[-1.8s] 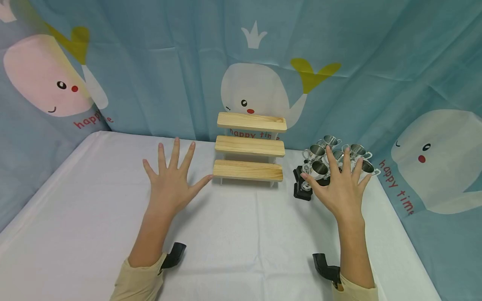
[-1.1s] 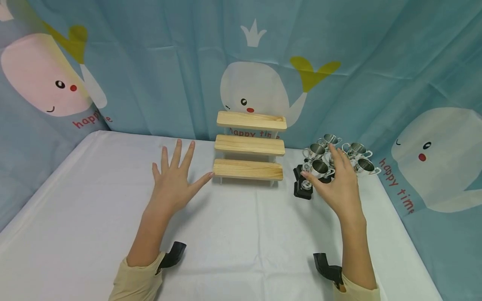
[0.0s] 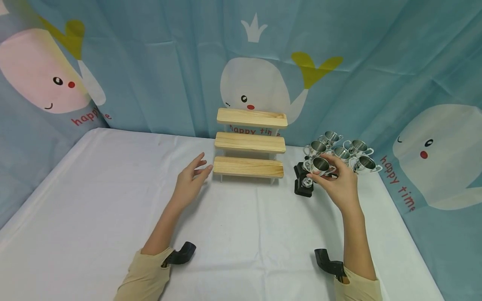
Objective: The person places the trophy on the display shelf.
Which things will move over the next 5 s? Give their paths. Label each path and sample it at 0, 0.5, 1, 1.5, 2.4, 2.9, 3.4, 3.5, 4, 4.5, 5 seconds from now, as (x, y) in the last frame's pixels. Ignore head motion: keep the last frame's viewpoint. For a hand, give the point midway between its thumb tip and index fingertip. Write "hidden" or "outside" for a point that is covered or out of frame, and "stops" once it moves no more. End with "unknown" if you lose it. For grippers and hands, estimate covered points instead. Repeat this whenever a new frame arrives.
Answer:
silver trophy with black base: (311, 176) (311, 176) (312, 175) (313, 173) (308, 164) (305, 154) (299, 143) (297, 140) (288, 128) (278, 115) (267, 107)
left hand: (201, 159) (205, 165) (207, 169) stops
right hand: (312, 165) (313, 165) (315, 164) (316, 162) (311, 150) (306, 139) (299, 126) (297, 124) (287, 111) (275, 98) (264, 88)

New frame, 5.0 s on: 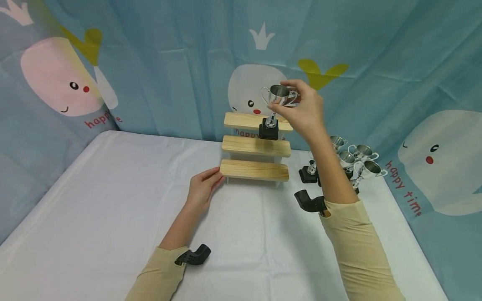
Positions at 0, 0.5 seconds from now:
silver trophy with black base: (274, 111) (264, 105)
right hand: (271, 93) (261, 86)

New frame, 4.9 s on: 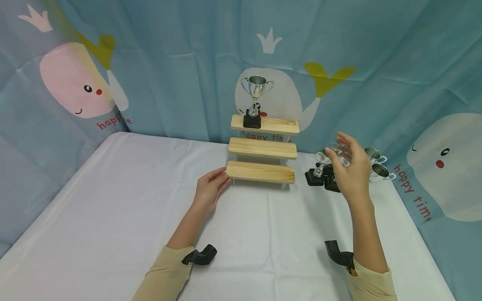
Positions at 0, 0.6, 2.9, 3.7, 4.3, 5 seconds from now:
silver trophy with black base: (371, 178) (371, 178) (366, 183) (371, 181) (368, 178) (353, 175)
right hand: (330, 141) (356, 145) (375, 169) (382, 166) (378, 163) (362, 160)

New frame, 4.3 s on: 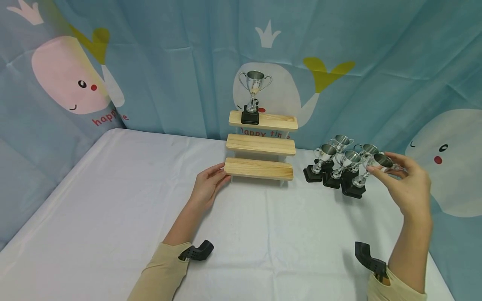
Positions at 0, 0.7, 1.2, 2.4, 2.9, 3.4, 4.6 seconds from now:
silver trophy with black base: (367, 175) (352, 172) (339, 169) (322, 153) (319, 140) (313, 131) (296, 107)
right hand: (377, 160) (360, 157) (347, 154) (326, 134) (323, 121) (316, 110) (298, 85)

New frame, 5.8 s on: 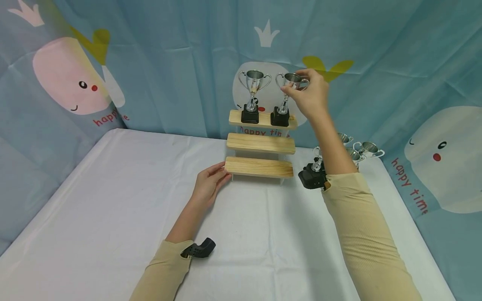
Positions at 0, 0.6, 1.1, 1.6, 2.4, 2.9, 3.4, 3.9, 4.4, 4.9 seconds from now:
right hand: (286, 78) (285, 76) (292, 75) (301, 86) (312, 106) (326, 116) (335, 125) (341, 135) (347, 141) (350, 146)

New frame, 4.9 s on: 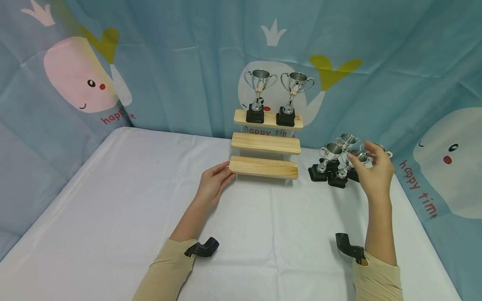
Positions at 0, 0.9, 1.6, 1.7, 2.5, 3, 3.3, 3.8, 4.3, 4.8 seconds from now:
silver trophy with black base: (346, 168) (347, 168) (350, 169) (351, 169) (354, 167) (347, 167) (341, 166) (335, 165) (329, 164) (321, 158)
right hand: (357, 147) (354, 155) (356, 154) (357, 154) (361, 151) (352, 151) (346, 150) (340, 149) (333, 148) (322, 143)

